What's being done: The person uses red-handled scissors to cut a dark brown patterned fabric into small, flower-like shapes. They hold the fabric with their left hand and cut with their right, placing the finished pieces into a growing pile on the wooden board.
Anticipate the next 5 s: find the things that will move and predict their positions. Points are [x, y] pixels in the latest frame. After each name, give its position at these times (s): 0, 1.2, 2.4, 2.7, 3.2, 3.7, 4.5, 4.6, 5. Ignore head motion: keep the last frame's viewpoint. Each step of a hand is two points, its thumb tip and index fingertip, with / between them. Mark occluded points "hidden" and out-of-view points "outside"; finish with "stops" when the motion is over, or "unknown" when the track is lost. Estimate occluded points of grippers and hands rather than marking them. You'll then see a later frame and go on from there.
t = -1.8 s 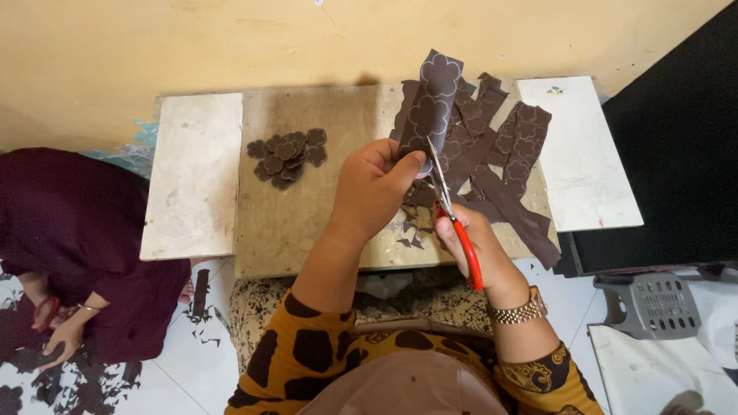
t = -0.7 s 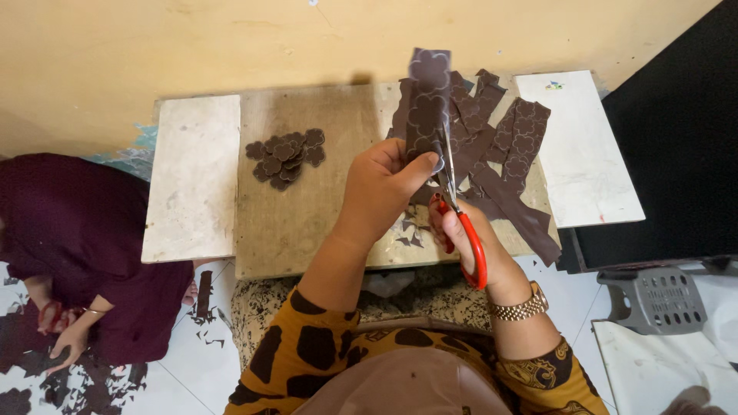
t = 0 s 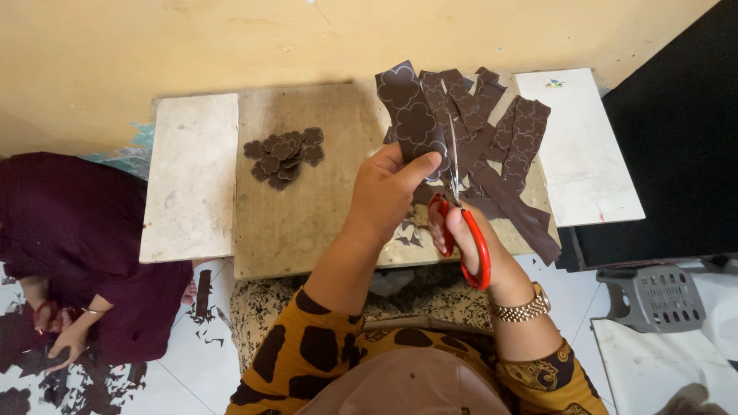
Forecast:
brown flower-patterned fabric strip: [414, 119] [411, 118] [424, 126] [429, 123] [430, 125] [431, 125] [464, 116] [466, 116] [462, 121]
left hand: [432, 158]/[439, 153] [427, 162]/[434, 159] [412, 160]/[431, 156] [426, 160]/[437, 155] [432, 166]/[436, 169] [426, 166]/[430, 170] [440, 160]/[442, 169] [439, 160]/[441, 167] [429, 160]/[434, 164]
right hand: [455, 208]/[441, 234] [447, 210]/[445, 232] [450, 216]/[443, 236] [448, 217]/[441, 236] [447, 218]/[436, 233] [444, 220]/[447, 239] [451, 209]/[437, 226] stops

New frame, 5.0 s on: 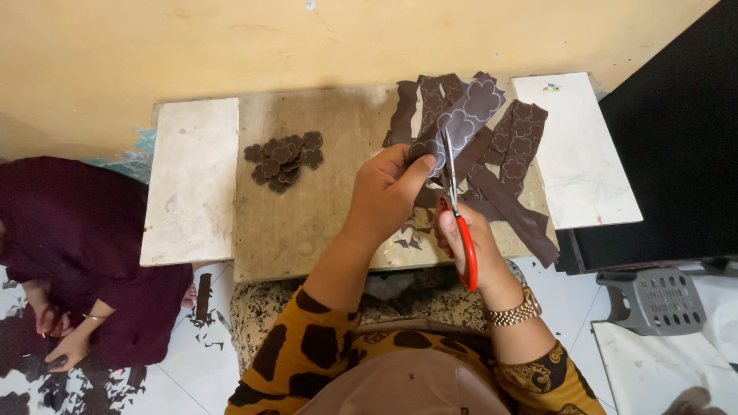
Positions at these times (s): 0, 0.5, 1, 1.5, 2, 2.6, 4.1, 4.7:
brown flower-patterned fabric strip: [459, 124] [471, 123] [471, 139] [465, 153] [466, 169] [466, 173] [470, 146] [462, 140]
left hand: [427, 163]/[432, 167] [442, 163]/[444, 159] [435, 167]/[440, 165] [423, 168]/[428, 169] [419, 169]/[426, 174] [419, 164]/[422, 174] [432, 174]/[432, 172] [433, 173]/[433, 173]

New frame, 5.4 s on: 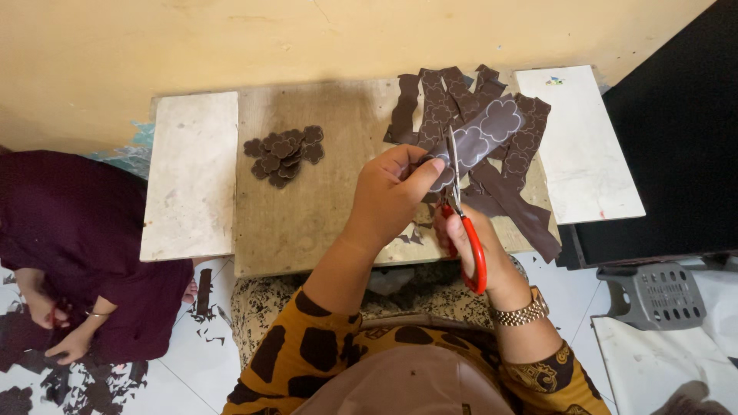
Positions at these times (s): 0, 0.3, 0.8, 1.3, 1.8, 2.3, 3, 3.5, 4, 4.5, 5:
brown flower-patterned fabric strip: [473, 141] [474, 141] [465, 157] [475, 166] [471, 177] [476, 179] [470, 186] [463, 193] [472, 192] [485, 186] [471, 183]
left hand: [436, 164]/[439, 167] [436, 162]/[438, 165] [427, 169]/[427, 171] [437, 161]/[439, 160] [430, 164]/[431, 166] [438, 162]/[441, 152] [436, 164]/[439, 165] [427, 166]/[430, 169] [435, 154]/[440, 151] [452, 148]/[457, 147] [434, 154]/[433, 158]
right hand: [454, 218]/[446, 236] [453, 217]/[446, 236] [447, 220]/[452, 241] [450, 214]/[438, 236] [448, 216]/[446, 240] [449, 212]/[442, 233] [446, 214]/[436, 231] [446, 219]/[432, 223] [451, 216]/[439, 229] [461, 206]/[444, 228] [442, 210]/[428, 204]

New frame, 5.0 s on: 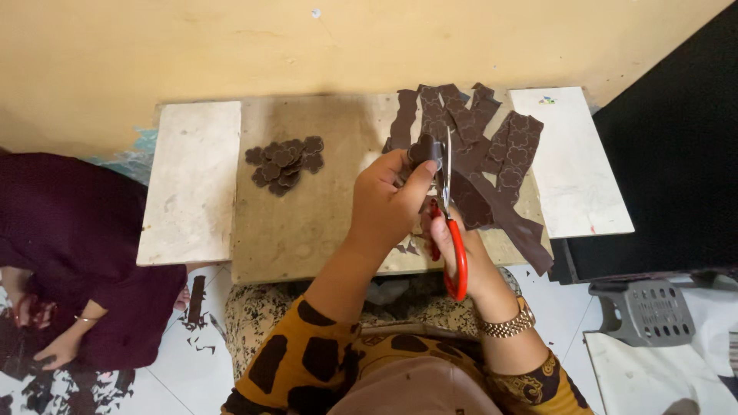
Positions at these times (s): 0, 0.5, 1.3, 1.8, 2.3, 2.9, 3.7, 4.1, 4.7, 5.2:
red-handled scissors: [447, 219] [454, 226] [449, 234] [440, 230] [442, 228] [450, 233] stops
brown flower-patterned fabric strip: [466, 196] [444, 208] [447, 210] [403, 190] [413, 190] [450, 205] [450, 206] [453, 206] stops
left hand: [431, 167]/[430, 171] [429, 174]/[426, 180] [419, 176]/[419, 173] [400, 163]/[393, 157] [411, 178]/[410, 173] [425, 187]/[426, 182] [428, 192]/[431, 186] stops
right hand: [438, 222]/[424, 215] [447, 232]/[435, 244] [438, 237]/[436, 252] [469, 217]/[421, 263] [450, 226]/[413, 259] [447, 240]/[419, 250] [450, 237]/[433, 256] [453, 242]/[433, 258] [451, 245]/[432, 259] [450, 250]/[436, 262]

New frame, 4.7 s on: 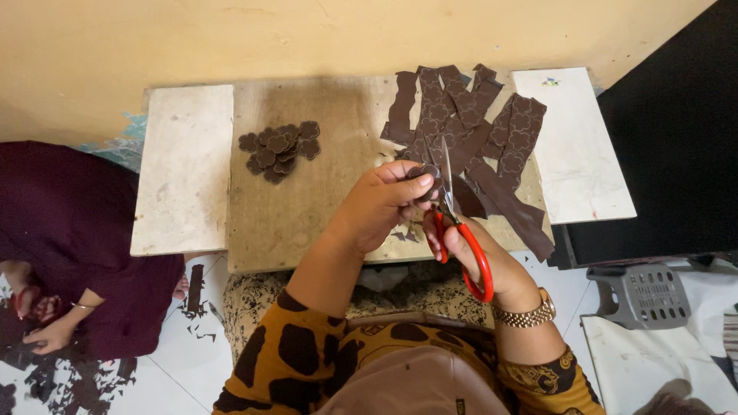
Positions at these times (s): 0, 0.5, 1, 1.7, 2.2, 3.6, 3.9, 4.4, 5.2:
red-handled scissors: [454, 221] [453, 222] [450, 216] [449, 216] [447, 217] [457, 204] [457, 204] [492, 173] [514, 165]
brown flower-patterned fabric strip: [461, 194] [461, 193] [454, 189] [450, 183] [423, 180] [423, 180] [418, 173] [461, 146] [431, 145]
brown fabric flower cutout: hidden hidden hidden [412, 171] [409, 168] [306, 132] stops
left hand: [424, 179]/[432, 180] [425, 178]/[430, 178] [426, 171]/[426, 169] [420, 170]/[419, 168] [412, 169]/[413, 164] [389, 195]/[382, 166] [406, 204]/[405, 166] [410, 156]/[414, 148] [428, 128]/[440, 134]
right hand: [453, 232]/[433, 246] [452, 237]/[436, 249] [444, 221]/[433, 240] [440, 218]/[437, 241] [435, 219]/[437, 244] [446, 203]/[441, 224] [445, 202]/[440, 223] [453, 169]/[456, 179] [455, 169]/[468, 170]

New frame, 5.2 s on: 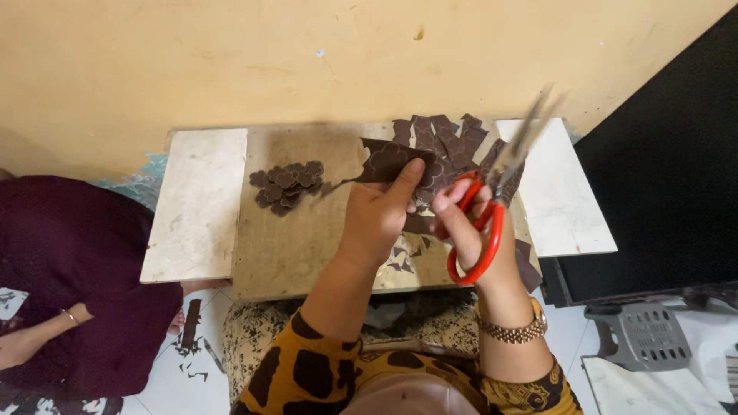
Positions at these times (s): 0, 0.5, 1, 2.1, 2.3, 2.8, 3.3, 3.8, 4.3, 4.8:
red-handled scissors: [494, 198] [450, 222] [451, 222] [448, 229] [448, 230] [448, 233] [448, 232] [445, 234] [446, 233] [457, 234]
brown flower-patterned fabric strip: [399, 165] [388, 177] [378, 176] [369, 153] [376, 151] [389, 149] [382, 154] [367, 153] [367, 158] [379, 169]
left hand: [418, 166]/[429, 172] [422, 172]/[425, 167] [420, 175]/[425, 172] [410, 172]/[412, 167] [410, 172]/[412, 164] [415, 174]/[398, 143] [420, 182]/[399, 148] [413, 181]/[393, 150] [421, 187]/[414, 173] [435, 190]/[435, 190]
right hand: [443, 202]/[454, 203] [430, 234]/[426, 238] [442, 223]/[429, 241] [432, 229]/[442, 253] [433, 231]/[441, 254] [437, 234]/[438, 255] [442, 237]/[432, 251] [434, 235]/[436, 255] [437, 239]/[426, 247] [452, 237]/[431, 251]

